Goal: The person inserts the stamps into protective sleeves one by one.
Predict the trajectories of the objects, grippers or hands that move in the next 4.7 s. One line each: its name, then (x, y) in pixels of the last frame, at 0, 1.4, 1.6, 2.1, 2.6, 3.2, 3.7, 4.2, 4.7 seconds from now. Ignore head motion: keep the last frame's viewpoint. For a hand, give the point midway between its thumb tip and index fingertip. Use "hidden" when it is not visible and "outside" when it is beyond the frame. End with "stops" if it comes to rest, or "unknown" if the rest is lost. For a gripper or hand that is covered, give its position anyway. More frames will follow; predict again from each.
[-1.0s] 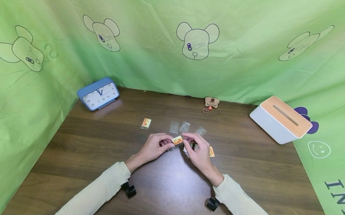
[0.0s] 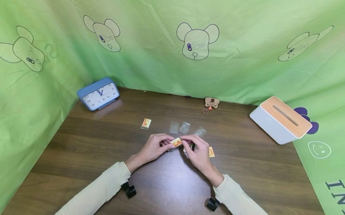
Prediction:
orange and yellow stamp: (177, 142) (175, 142) (175, 142) (176, 143) (175, 142) (167, 134) (162, 129) (160, 124) (160, 124)
clear plastic sleeve: (175, 143) (174, 143) (175, 143) (176, 143) (175, 143) (167, 136) (162, 130) (160, 125) (160, 126)
left hand: (177, 145) (177, 144) (178, 145) (176, 143) (174, 142) (166, 134) (161, 130) (158, 124) (158, 121)
right hand: (184, 141) (182, 143) (182, 144) (183, 143) (184, 141) (186, 141) (189, 145) (192, 147) (192, 148)

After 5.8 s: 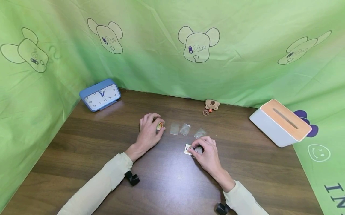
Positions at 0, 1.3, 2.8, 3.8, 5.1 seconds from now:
white stamp with dark picture: (188, 149) (188, 150) (190, 146) (189, 144) (183, 136)
clear plastic sleeve: (175, 129) (175, 128) (174, 135) (175, 142) (179, 141)
left hand: (166, 127) (176, 128) (174, 136) (177, 141) (178, 143)
right hand: (193, 150) (192, 150) (195, 146) (195, 146) (188, 137)

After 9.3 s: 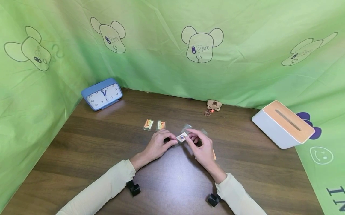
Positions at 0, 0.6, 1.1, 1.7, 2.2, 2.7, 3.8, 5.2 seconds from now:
white stamp with dark picture: (182, 137) (181, 139) (180, 141) (179, 141) (179, 141) (180, 144) (176, 140) (172, 127)
clear plastic sleeve: (180, 140) (179, 140) (179, 142) (178, 142) (179, 142) (180, 144) (176, 141) (172, 128)
left hand: (180, 143) (180, 143) (180, 143) (180, 143) (181, 143) (180, 144) (174, 140) (172, 126)
right hand: (189, 136) (189, 140) (187, 142) (184, 143) (187, 142) (186, 142) (189, 142) (204, 153)

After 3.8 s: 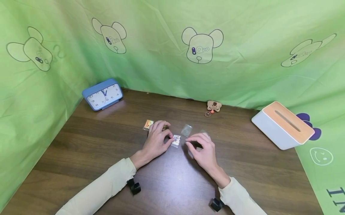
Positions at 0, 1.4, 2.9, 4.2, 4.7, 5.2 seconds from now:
white stamp with dark picture: (176, 140) (172, 127) hidden (172, 127) stops
clear plastic sleeve: (176, 142) (172, 128) hidden (172, 128) stops
clear plastic sleeve: (187, 130) (187, 130) (187, 131) (185, 131) (182, 138) (182, 138)
left hand: (174, 140) (172, 126) (187, 129) (187, 131) (182, 136) (181, 142)
right hand: (189, 142) (204, 154) (200, 153) (200, 151) stops

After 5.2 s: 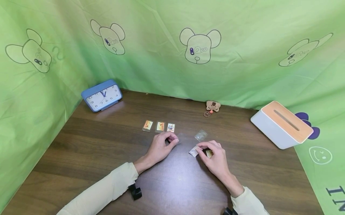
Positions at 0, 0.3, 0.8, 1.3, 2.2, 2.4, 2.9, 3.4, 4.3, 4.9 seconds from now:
pale white stamp: (194, 152) (195, 149) (193, 144) (192, 141) (189, 141) (189, 141) (190, 141) (189, 142) (189, 143) (186, 144)
right hand: (200, 149) (200, 148) (200, 145) (200, 144) (197, 143) (197, 143) (197, 143) (197, 144) (196, 145) (194, 144)

